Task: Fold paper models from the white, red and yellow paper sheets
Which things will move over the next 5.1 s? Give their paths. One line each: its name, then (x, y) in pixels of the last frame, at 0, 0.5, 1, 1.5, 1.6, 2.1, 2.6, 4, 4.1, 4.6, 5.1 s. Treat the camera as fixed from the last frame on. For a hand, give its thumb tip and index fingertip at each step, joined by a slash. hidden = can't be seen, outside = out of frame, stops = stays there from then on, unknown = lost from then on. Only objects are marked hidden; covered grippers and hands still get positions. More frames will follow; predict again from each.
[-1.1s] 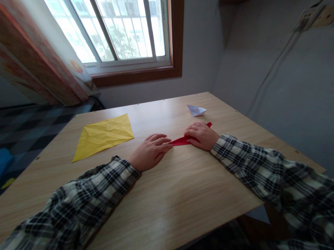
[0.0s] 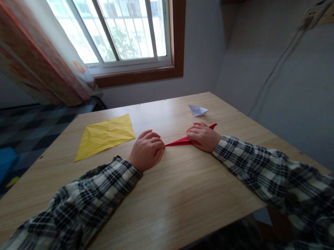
red paper airplane: (185, 140) (183, 140) (183, 141) (191, 130) (190, 130) (187, 130) (186, 130) (184, 135) (184, 134) (176, 133) (177, 133)
left hand: (164, 146)/(165, 150) (166, 148)/(173, 145) (167, 149)/(174, 148) (169, 152)/(174, 150) (169, 154)/(175, 151) (171, 160)/(181, 153) (170, 158)/(180, 154) (171, 163)/(183, 150) (170, 163)/(183, 151) (173, 166)/(181, 150) (173, 166)/(182, 150)
right hand: (190, 139)/(188, 141) (188, 139)/(185, 141) (191, 145)/(186, 144) (185, 157)/(180, 140) (185, 158)/(179, 140) (187, 159)/(177, 145) (188, 157)/(176, 144) (187, 140)/(186, 128) (188, 137)/(187, 126) (186, 146)/(179, 132) (186, 149)/(177, 140)

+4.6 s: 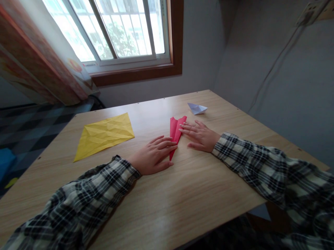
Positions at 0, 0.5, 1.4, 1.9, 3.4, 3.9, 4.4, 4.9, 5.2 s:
red paper airplane: (176, 131) (176, 131) (171, 132) (163, 132) (168, 142) (168, 143) (173, 142) (150, 122) (154, 142)
left hand: (173, 164)/(181, 149) (173, 164)/(182, 149) (173, 163)/(176, 152) (173, 161)/(178, 150) (169, 148)/(170, 146) (167, 147)/(166, 148) (167, 145)/(176, 138) (168, 158)/(184, 154) (174, 164)/(185, 156)
right hand: (186, 145)/(178, 131) (185, 147)/(177, 139) (187, 146)/(180, 141) (187, 159)/(180, 151) (188, 140)/(188, 142) (185, 146)/(183, 143) (186, 142)/(184, 143) (186, 136)/(186, 140) (186, 141)/(191, 146)

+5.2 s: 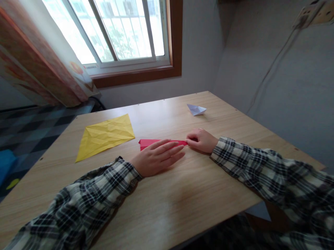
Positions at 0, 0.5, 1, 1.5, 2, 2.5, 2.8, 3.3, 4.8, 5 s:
red paper airplane: (154, 142) (159, 141) (161, 139) (160, 139) (158, 139) (158, 140) (154, 139) (176, 140) stops
left hand: (174, 163)/(185, 156) (173, 159)/(180, 154) (173, 158)/(183, 151) (175, 162)/(184, 152) (175, 163)/(182, 150) (175, 162)/(181, 152) (172, 160)/(183, 148) (173, 158)/(179, 143) (173, 157)/(175, 144) (173, 157)/(175, 144)
right hand: (186, 141)/(191, 146) (186, 142)/(192, 145) (184, 143)/(184, 142) (184, 143)/(184, 140) (188, 139)/(186, 140) (188, 140)/(187, 142) (187, 141)/(187, 143) (188, 141)/(187, 143) (186, 141)/(182, 136) (185, 142)/(183, 141)

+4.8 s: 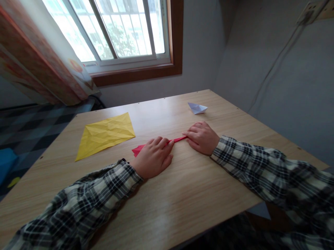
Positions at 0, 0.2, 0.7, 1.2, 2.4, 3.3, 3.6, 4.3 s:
red paper airplane: (174, 140) (174, 140) (175, 140) (175, 140) (174, 141) (175, 141) (142, 145) (167, 138)
left hand: (173, 156)/(175, 143) (173, 156)/(175, 143) (173, 156)/(175, 143) (173, 156)/(175, 143) (173, 156)/(175, 144) (173, 156)/(176, 143) (173, 155)/(177, 142) (172, 154)/(170, 138)
right hand: (186, 139)/(182, 135) (186, 141)/(183, 140) (186, 140)/(186, 140) (187, 141)/(188, 142) (189, 140)/(187, 141) (185, 145)/(183, 140) (181, 149)/(177, 141) (182, 147)/(180, 139)

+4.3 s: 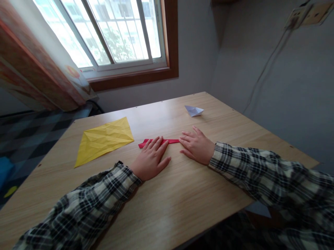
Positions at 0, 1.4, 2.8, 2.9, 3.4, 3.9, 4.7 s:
red paper airplane: (165, 142) (164, 140) (158, 140) (158, 140) (157, 140) (170, 148) (169, 151)
left hand: (170, 157)/(168, 142) (165, 153)/(170, 137) (169, 157)/(174, 149) (169, 158)/(174, 150) (170, 158)/(175, 152) (168, 154)/(171, 146) (168, 153)/(165, 152)
right hand: (180, 150)/(178, 142) (186, 140)/(180, 135) (183, 142)/(180, 142) (183, 142)/(180, 142) (186, 141)/(183, 141) (183, 144)/(184, 146) (181, 148)/(180, 150)

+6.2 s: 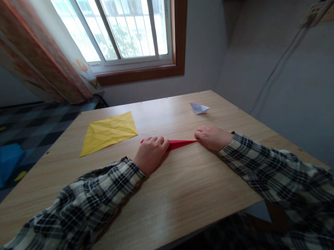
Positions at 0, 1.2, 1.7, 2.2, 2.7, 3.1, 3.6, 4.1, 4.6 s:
red paper airplane: (173, 144) (169, 125) (183, 112) (183, 111) (182, 109) (178, 109) (183, 107) stops
left hand: (168, 147)/(166, 147) (170, 147)/(176, 134) (168, 146)/(173, 135) (168, 146)/(172, 136) (168, 146)/(172, 137) (168, 146)/(173, 137) (168, 146)/(172, 137) (167, 146)/(172, 136) (155, 140)/(147, 134)
right hand: (197, 138)/(199, 142) (196, 128)/(198, 128) (204, 119)/(205, 120) (202, 121)/(200, 121) (198, 125)/(195, 125) (198, 125)/(194, 123) (198, 124)/(195, 120) (198, 124)/(195, 118) (195, 128)/(192, 128)

